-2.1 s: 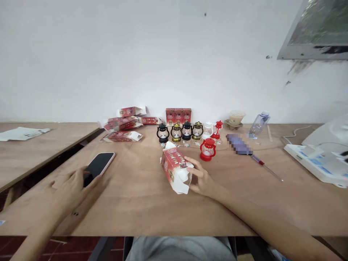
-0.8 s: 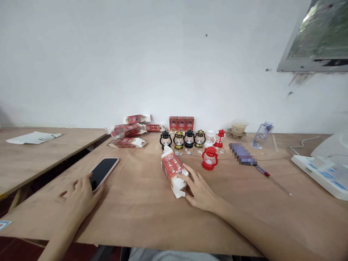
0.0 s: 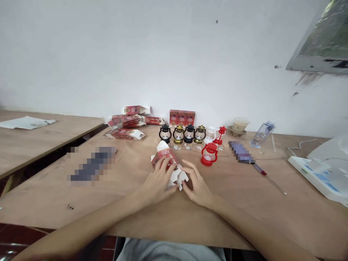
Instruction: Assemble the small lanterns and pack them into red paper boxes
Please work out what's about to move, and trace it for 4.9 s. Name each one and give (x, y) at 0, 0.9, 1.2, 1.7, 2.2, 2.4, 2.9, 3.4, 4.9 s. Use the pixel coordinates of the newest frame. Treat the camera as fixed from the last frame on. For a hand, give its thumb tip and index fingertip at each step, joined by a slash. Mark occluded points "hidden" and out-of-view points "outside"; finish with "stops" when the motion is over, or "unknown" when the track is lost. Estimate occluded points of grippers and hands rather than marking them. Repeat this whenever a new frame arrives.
red paper box with white flaps: (170, 165) (174, 160) (175, 161) (166, 160) (168, 163) (169, 162) (170, 164) (167, 161) (161, 168)
left hand: (175, 184)/(177, 166) (168, 180)/(175, 167) (171, 174)/(170, 157) (169, 172)/(171, 157) (164, 168)/(171, 155) (169, 172)/(172, 161) (176, 191)/(174, 174) (169, 172)/(170, 164) (171, 181)/(171, 174)
right hand: (185, 181)/(180, 169) (191, 176)/(179, 173) (186, 174)/(181, 164) (180, 187)/(176, 166) (191, 168)/(184, 167) (192, 167)/(187, 165) (192, 166)/(188, 165) (185, 175)/(181, 167) (184, 176)/(182, 162)

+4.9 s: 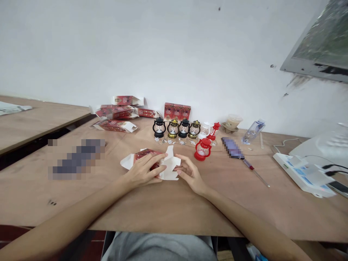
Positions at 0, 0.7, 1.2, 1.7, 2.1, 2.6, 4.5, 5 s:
red paper box with white flaps: (154, 162) (155, 161) (156, 161) (160, 156) (161, 156) (166, 160) (171, 166) (170, 156)
small red lantern: (203, 149) (202, 149) (195, 151) stops
left hand: (164, 175)/(165, 169) (159, 175)/(157, 166) (158, 173)/(157, 168) (159, 169)/(155, 155) (159, 170)/(156, 156) (164, 177)/(165, 159) (82, 151)/(76, 151) (143, 168)/(144, 148)
right hand: (177, 171)/(175, 156) (199, 152)/(202, 138) (192, 154)/(204, 140) (193, 155)/(200, 140) (192, 156)/(197, 142) (182, 173)/(181, 168) (181, 178)/(175, 180) (177, 176)/(186, 156)

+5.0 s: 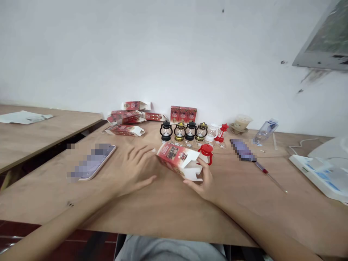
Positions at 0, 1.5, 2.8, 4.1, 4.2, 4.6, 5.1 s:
red paper box with white flaps: (178, 159) (170, 161) (169, 158) (174, 163) (176, 163) (175, 162) (175, 159)
left hand: (152, 172)/(153, 152) (177, 183)/(184, 180) (174, 173)/(177, 163) (175, 175)/(182, 172) (176, 178)/(182, 178) (179, 180)/(180, 181) (178, 178)/(182, 170)
right hand: (186, 179)/(195, 159) (188, 179)/(179, 170) (184, 177)/(179, 171) (182, 182)/(181, 170) (183, 180)/(180, 170) (182, 181)/(179, 167) (182, 179)/(178, 162)

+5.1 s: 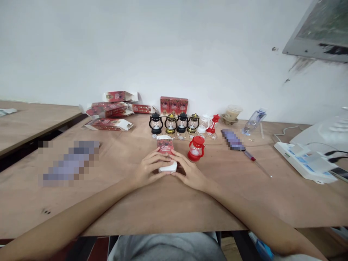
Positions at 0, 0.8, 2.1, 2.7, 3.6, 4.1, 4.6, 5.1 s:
small red lantern: (196, 149) (196, 149) (196, 149) (197, 147) (199, 146) (200, 149) (188, 151) (192, 149)
left hand: (169, 173)/(173, 164) (169, 171)/(171, 163) (162, 161)/(153, 135) (162, 161)/(154, 138) (162, 161)/(154, 138) (162, 160)/(154, 139) (163, 162)/(150, 142) (164, 161)/(150, 142)

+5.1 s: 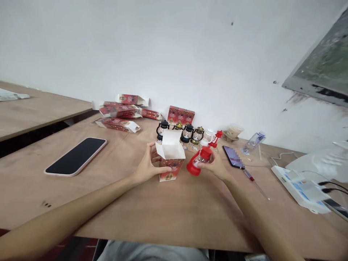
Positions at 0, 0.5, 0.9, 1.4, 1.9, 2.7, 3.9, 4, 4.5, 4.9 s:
small red lantern: (199, 160) (172, 143) (181, 147) (177, 154) (174, 149) (172, 153) stops
left hand: (171, 167)/(160, 147) (172, 167)/(160, 147) (171, 176)/(159, 155) (173, 174)/(162, 149) (171, 169)/(163, 145) (170, 167)/(167, 144) (171, 169)/(165, 149) (171, 168)/(164, 150) (172, 170)/(166, 152) (171, 172)/(167, 152)
right hand: (198, 163)/(202, 149) (185, 127)/(171, 131) (177, 153)/(197, 130) (168, 162)/(176, 142) (172, 150)/(177, 141) (177, 156)/(173, 148) (171, 153)/(169, 151) (173, 153)/(170, 153) (174, 166)/(169, 167) (173, 162)/(167, 163)

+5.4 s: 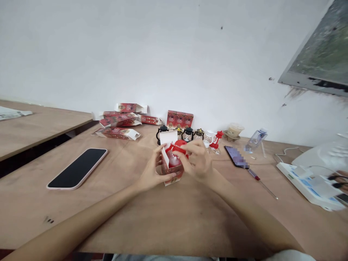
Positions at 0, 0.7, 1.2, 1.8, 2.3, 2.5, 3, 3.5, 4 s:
red paper box with white flaps: (172, 167) (171, 168) (171, 167) (173, 170) (173, 171) (173, 171) (173, 172) (172, 173) (165, 157)
small red lantern: (177, 154) (173, 151) (174, 152) (173, 153) (173, 156) (172, 157) (172, 159) (170, 158) (192, 131)
left hand: (176, 174)/(167, 147) (175, 170)/(161, 152) (175, 172)/(163, 151) (175, 173)/(163, 154) (174, 173)/(159, 144) (173, 174)/(166, 151) (171, 176)/(168, 152) (172, 177)/(164, 149) (168, 162)/(154, 137)
right hand: (179, 151)/(180, 151) (175, 161)/(173, 159) (172, 150)/(172, 144) (162, 161)/(170, 146) (168, 152)/(167, 142) (195, 121)/(192, 116) (192, 121)/(190, 116) (167, 157)/(172, 155) (208, 113)/(203, 123)

